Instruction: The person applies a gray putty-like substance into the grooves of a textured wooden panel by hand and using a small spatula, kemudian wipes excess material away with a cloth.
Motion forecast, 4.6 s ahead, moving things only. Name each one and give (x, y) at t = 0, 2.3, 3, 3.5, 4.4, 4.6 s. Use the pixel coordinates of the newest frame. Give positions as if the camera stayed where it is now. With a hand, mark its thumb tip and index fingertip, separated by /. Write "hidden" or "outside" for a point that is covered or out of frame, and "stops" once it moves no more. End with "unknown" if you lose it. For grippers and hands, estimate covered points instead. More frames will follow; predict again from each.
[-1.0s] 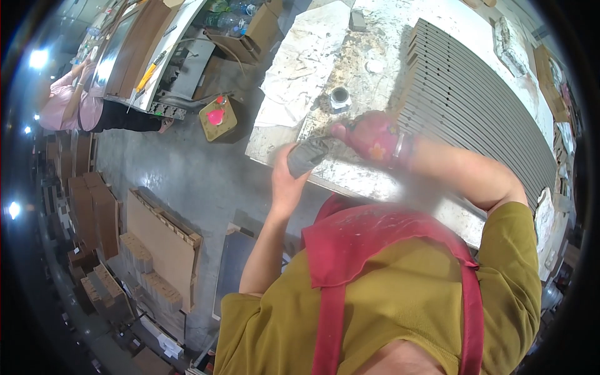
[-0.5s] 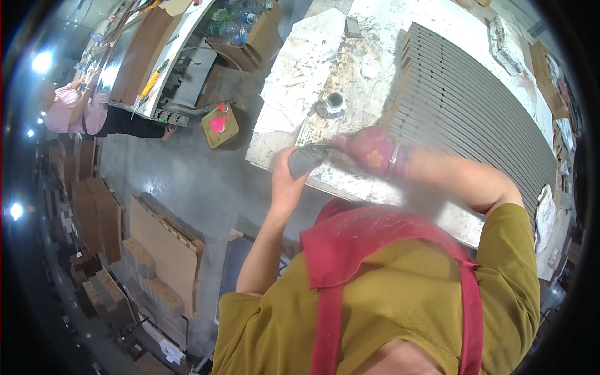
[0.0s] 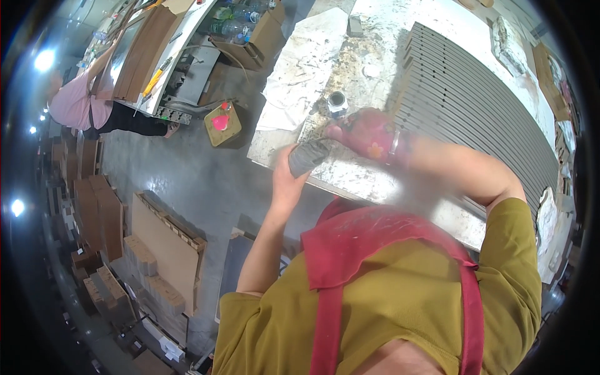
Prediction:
small metal spatula: (326, 140) (330, 143) (335, 147) (338, 149) (331, 142) (336, 146)
right hand: (344, 141)/(334, 131) (348, 148)/(343, 142) (353, 153)/(348, 146) (352, 155)/(351, 148) (357, 149)/(345, 138) (350, 154)/(347, 143)

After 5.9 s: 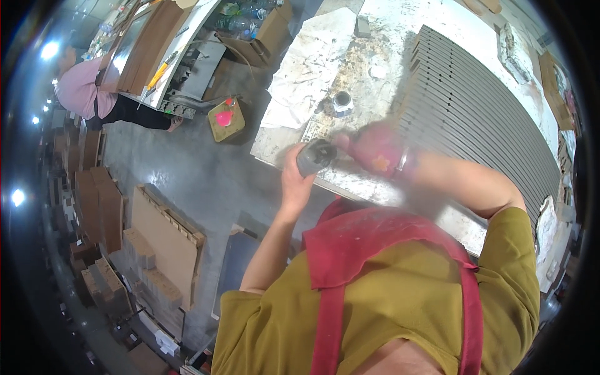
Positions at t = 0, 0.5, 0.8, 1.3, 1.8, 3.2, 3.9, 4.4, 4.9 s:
gray putty cup: (315, 157) (314, 158) (314, 158) (322, 165) (324, 170) (307, 163) (316, 161) (310, 161) (316, 158)
small metal spatula: (330, 145) (332, 141) (330, 143) (338, 149) (337, 153) (322, 155) (329, 156) (325, 143) (325, 152)
right hand: (352, 150)/(350, 144) (350, 148)/(347, 142) (348, 153)/(343, 144) (347, 155)/(347, 155) (356, 154)/(351, 147) (340, 157)/(334, 151) (351, 165)/(345, 151) (345, 155)/(340, 143) (339, 161)/(337, 153)

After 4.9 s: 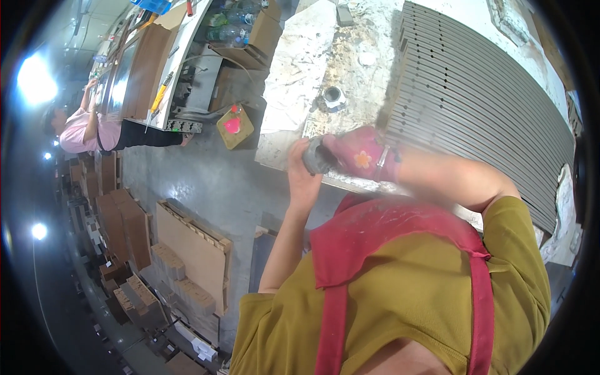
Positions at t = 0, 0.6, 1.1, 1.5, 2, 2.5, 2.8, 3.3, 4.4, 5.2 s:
gray putty cup: (318, 157) (316, 152) (317, 155) (315, 154) (310, 154) (315, 144) (308, 130) (302, 117) (299, 121) (299, 129)
small metal spatula: (323, 150) (325, 137) (330, 141) (325, 141) (313, 141) (331, 129) (331, 114) (339, 93) (342, 87) (325, 104)
left hand: (320, 163)/(306, 142) (321, 163)/(302, 140) (322, 163)/(303, 142) (321, 162)/(302, 141) (322, 162)/(300, 138) (318, 160)/(298, 129) (317, 145)/(289, 114) (316, 135)/(286, 108) (312, 137)/(285, 113) (305, 146)/(282, 116)
right hand: (339, 157)/(336, 149) (342, 151)/(341, 141) (345, 159)/(345, 151) (339, 153)/(339, 146) (331, 147)/(331, 140) (340, 142)/(338, 147) (341, 121)/(339, 125) (357, 91)/(355, 96) (368, 93)/(363, 83) (338, 113)/(335, 112)

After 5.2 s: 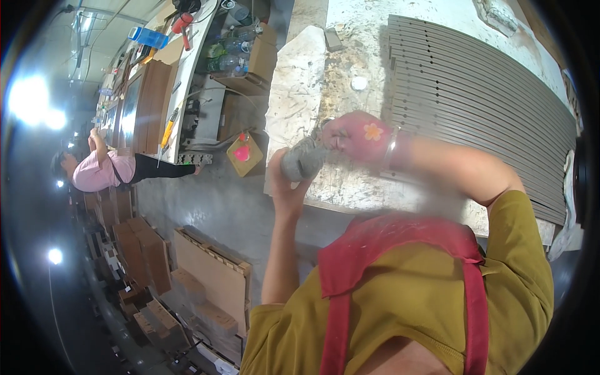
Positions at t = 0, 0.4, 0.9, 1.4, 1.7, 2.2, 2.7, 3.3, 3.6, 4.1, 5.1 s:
gray putty cup: (301, 160) (302, 152) (305, 150) (310, 160) (316, 177) (315, 174) (315, 177) (310, 174) (309, 176) (314, 178) (306, 167)
small metal spatula: (321, 137) (334, 115) (329, 122) (328, 138) (327, 157) (330, 155) (330, 158) (325, 158) (318, 164) (321, 166) (323, 160)
left hand: (309, 175)/(283, 151) (311, 169)/(283, 143) (314, 169)/(290, 140) (316, 180)/(295, 152) (320, 191)/(302, 165) (321, 190)/(304, 164) (320, 192)/(303, 165) (316, 192)/(298, 164) (316, 193)/(299, 165) (321, 194)/(304, 165) (316, 188)/(294, 157)
right hand: (333, 144)/(331, 144) (354, 112)/(352, 114) (357, 123)/(339, 111) (349, 141)/(338, 136) (342, 158)/(341, 153) (342, 154)/(338, 152) (348, 162)/(346, 156) (340, 163)/(341, 160) (329, 171)/(331, 162) (336, 168)/(334, 163) (338, 151)/(338, 155)

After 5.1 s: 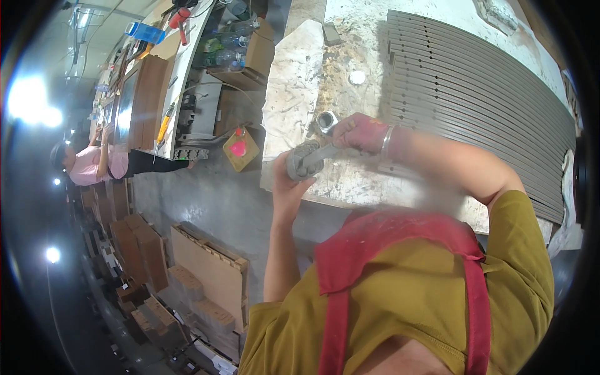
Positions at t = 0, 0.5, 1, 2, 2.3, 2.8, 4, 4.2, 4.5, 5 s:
gray putty cup: (304, 161) (304, 158) (303, 159) (299, 141) (301, 137) (282, 139) (280, 148) stops
small metal spatula: (321, 155) (317, 140) (314, 142) (322, 132) (327, 130) (340, 108) (328, 106) (332, 104) (346, 102) (347, 121)
small white open jar: (326, 123) (326, 123) (326, 123) (326, 123) (326, 123) (326, 123) (326, 123) (329, 125) (329, 132) (343, 133)
left hand: (313, 182)/(292, 152) (314, 173)/(286, 145) (312, 171)/(281, 145) (297, 155)/(280, 130) (298, 154)/(281, 126) (298, 155)/(268, 135) (342, 164)/(307, 136) (343, 136)/(316, 116) (341, 140)/(322, 123) (346, 144)/(335, 121)
right hand: (336, 145)/(337, 149) (337, 154)/(338, 146) (329, 157)/(328, 148) (330, 139)/(329, 141) (336, 134)/(335, 141) (364, 106)/(359, 107) (342, 101)/(335, 95) (350, 99)/(340, 94) (363, 100)/(355, 95) (361, 131)/(360, 122)

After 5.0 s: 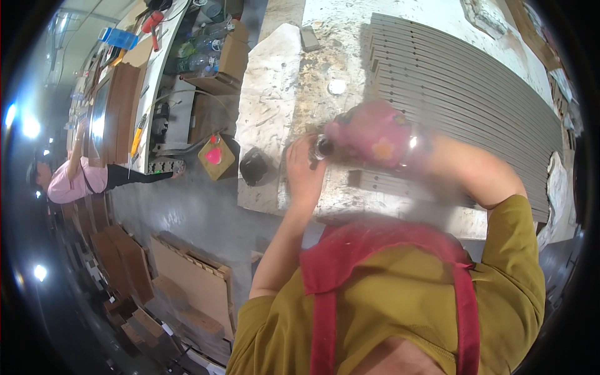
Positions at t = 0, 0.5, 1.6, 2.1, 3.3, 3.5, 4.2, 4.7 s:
small metal spatula: (326, 139) (346, 130) (348, 141) (343, 145) (341, 143) (341, 143) hidden hidden
small white open jar: (322, 148) (323, 142) (338, 147) (332, 150) (330, 148) (330, 147) hidden hidden
left hand: (325, 157)/(312, 135) (324, 152)/(314, 131) (330, 158)/(331, 136) (327, 157)/(326, 135) (332, 154)/(331, 132) (330, 158)/(327, 136) (331, 156)/(333, 130) (349, 157)/(333, 134)
right hand: (342, 149)/(341, 139) (366, 133)/(361, 125) (364, 151)/(358, 140) (361, 151)/(359, 144) (369, 137)/(365, 132) (364, 139)/(365, 133) (358, 146)/(356, 142) (363, 142)/(360, 136)

